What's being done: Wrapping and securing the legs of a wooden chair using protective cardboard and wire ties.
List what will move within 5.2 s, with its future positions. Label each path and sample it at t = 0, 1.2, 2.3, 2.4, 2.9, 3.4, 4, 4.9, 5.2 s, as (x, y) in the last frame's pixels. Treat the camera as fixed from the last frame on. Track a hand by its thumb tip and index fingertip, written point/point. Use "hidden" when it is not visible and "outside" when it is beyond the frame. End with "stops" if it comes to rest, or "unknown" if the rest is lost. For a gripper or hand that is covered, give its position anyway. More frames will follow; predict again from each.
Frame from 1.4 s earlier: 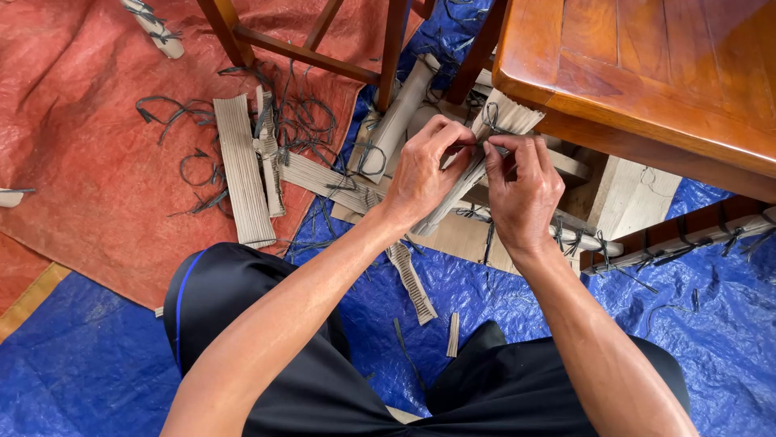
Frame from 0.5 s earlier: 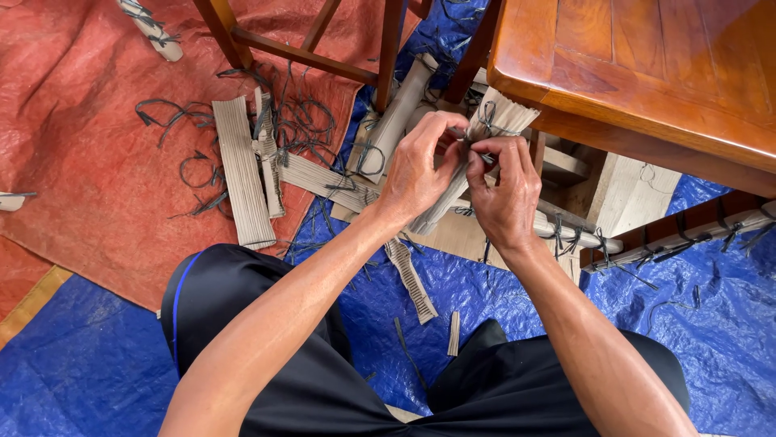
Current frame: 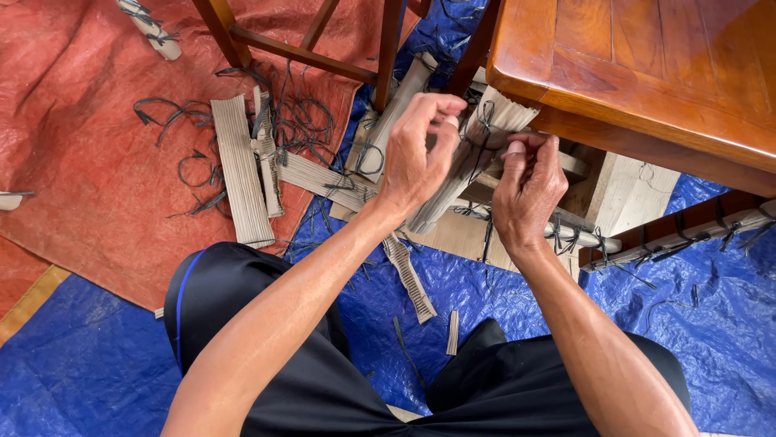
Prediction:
dark grey tie strip: (478, 144) (484, 145) (492, 116) (492, 116) (489, 111) (474, 153) (472, 156) (479, 145) (483, 143)
left hand: (451, 118)/(459, 103) (458, 142)/(464, 117) (494, 93)/(485, 91) (496, 93)/(486, 90) (488, 88)/(479, 84) (428, 109)/(426, 105) (442, 145)/(450, 129) (466, 149)/(464, 127) (470, 145)/(467, 123)
right hand: (520, 142)/(517, 141) (511, 135)/(521, 145) (489, 136)/(506, 135) (493, 134)/(508, 135) (501, 135)/(513, 135) (518, 162)/(525, 160) (474, 175)/(495, 176) (485, 168)/(492, 169) (489, 163)/(498, 167)

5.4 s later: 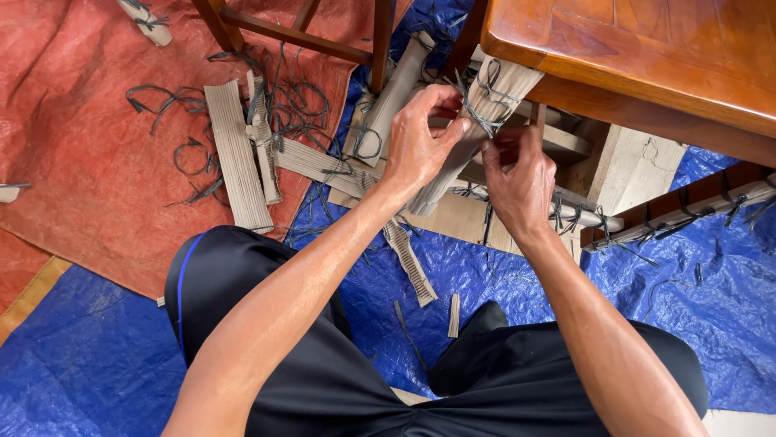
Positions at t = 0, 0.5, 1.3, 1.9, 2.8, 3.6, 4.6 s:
dark grey tie strip: (478, 119) (473, 116) (500, 96) stops
dark grey tie strip: hidden hidden hidden hidden (516, 103) (525, 91) (502, 110)
left hand: (467, 121)/(459, 97) (463, 117)/(464, 95) (464, 116)/(454, 85) (464, 124)/(457, 96) (481, 84)/(477, 54) (489, 101)/(466, 80) (488, 90)/(466, 100)
right hand: (485, 141)/(510, 134) (486, 132)/(493, 124) (438, 277)/(441, 275) (409, 213)/(411, 213) (524, 95)/(521, 92) (514, 91)/(509, 81) (511, 115)/(519, 112)

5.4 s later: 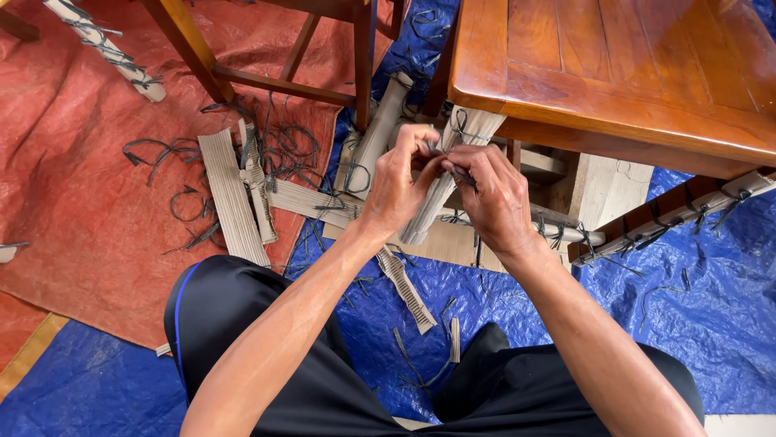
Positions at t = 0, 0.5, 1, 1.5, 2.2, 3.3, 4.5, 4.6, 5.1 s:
dark grey tie strip: (446, 163) (437, 167) (433, 149) (439, 163) (446, 154) (448, 158) (460, 164) (457, 167) (445, 174)
left hand: (441, 159)/(436, 137) (442, 168)/(446, 156) (421, 162)/(406, 147) (452, 168)/(440, 143) (435, 156)/(434, 147) (414, 140)/(417, 151) (403, 118)/(406, 132) (415, 122)/(417, 131) (442, 155)/(436, 164)
right hand: (448, 169)/(456, 160) (435, 170)/(445, 157) (450, 162)/(450, 150) (445, 169)/(440, 158) (459, 173)/(454, 158) (466, 162)/(474, 169) (485, 175)/(480, 185) (481, 179)/(472, 191) (439, 197)/(432, 209)

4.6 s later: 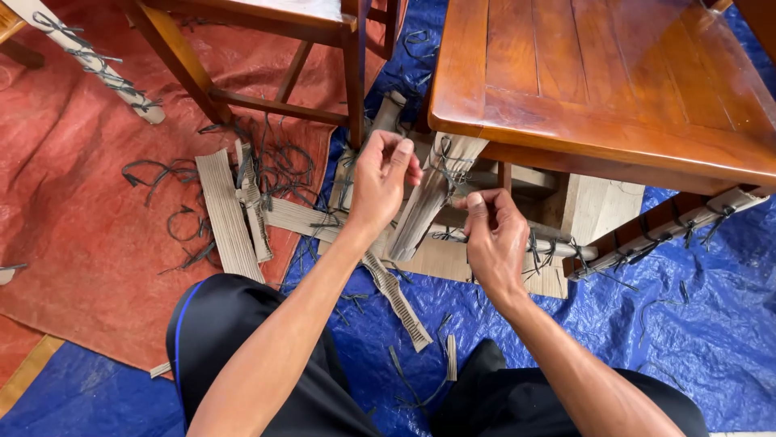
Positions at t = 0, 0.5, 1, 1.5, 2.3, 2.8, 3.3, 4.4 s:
dark grey tie strip: (450, 185) (438, 192) (429, 187) (438, 182) (417, 178) (414, 183) stops
left hand: (408, 141)/(410, 150) (435, 173)/(430, 181) (430, 168)/(425, 180) (427, 166)/(423, 179) (419, 183)/(405, 191) (394, 169)/(388, 134) (431, 201)/(415, 175) (422, 197)/(406, 165)
right hand: (473, 196)/(465, 207) (432, 214)/(426, 226) (437, 181)/(440, 170) (439, 180)/(443, 173) (430, 178)/(432, 168) (433, 180)/(425, 173) (429, 175)/(427, 171) (427, 182)/(427, 177)

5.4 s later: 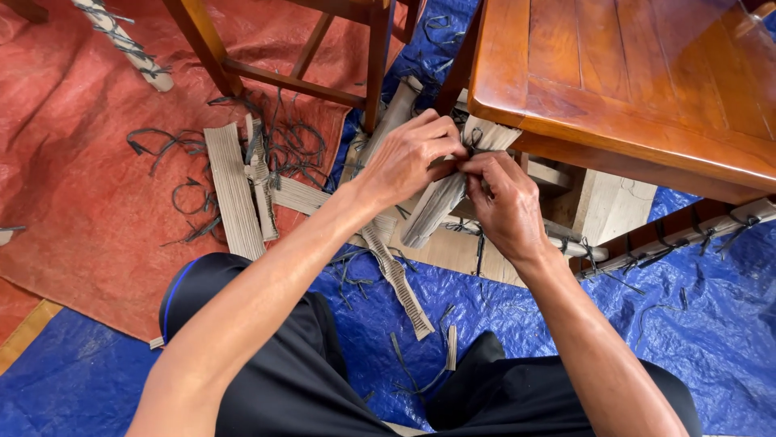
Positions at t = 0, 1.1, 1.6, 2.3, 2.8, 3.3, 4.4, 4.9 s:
dark grey tie strip: (462, 163) (466, 163) (464, 164) (464, 166) (484, 152) stops
dark grey tie strip: (335, 203) (335, 203) (335, 203) (335, 203) (335, 203) (327, 190) (410, 277) (459, 224)
left hand: (452, 167)/(460, 154) (464, 158)/(464, 162) (471, 154)/(471, 159) (459, 141)/(459, 149) (370, 228)/(365, 221) (373, 200)/(367, 184) (453, 202)/(461, 182) (366, 133)/(367, 123)
right hand: (470, 178)/(468, 166) (480, 168)/(482, 166) (478, 168)/(481, 168) (478, 176)/(485, 170) (522, 212)/(534, 212) (447, 265)/(450, 259) (443, 234)/(432, 231) (527, 224)/(518, 224)

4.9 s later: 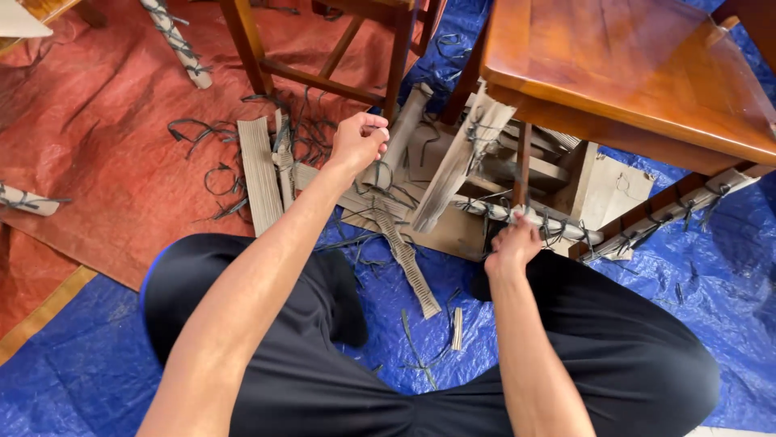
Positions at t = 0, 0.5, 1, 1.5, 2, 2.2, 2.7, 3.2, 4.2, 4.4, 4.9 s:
dark grey tie strip: (467, 194) (496, 135) (500, 134) (500, 130) (481, 116) (475, 114) (478, 102) (471, 107) (454, 130) (456, 132) (459, 135)
left hand: (385, 132)/(385, 125) (462, 164)/(456, 145) (465, 167)/(462, 91) (469, 169)/(444, 150) (471, 166)/(453, 168) (466, 166)/(457, 168) (468, 181)/(466, 175) (472, 145)/(471, 151) (472, 142)/(462, 160) (472, 155)/(473, 167) (477, 154)/(474, 167)
right hand: (523, 215)/(515, 215) (490, 157)/(487, 154) (496, 155)/(487, 145) (504, 182)/(500, 181) (490, 191)/(484, 181) (474, 185)/(477, 178) (476, 167)/(478, 156) (477, 172)/(472, 159) (479, 168)/(476, 159) stops

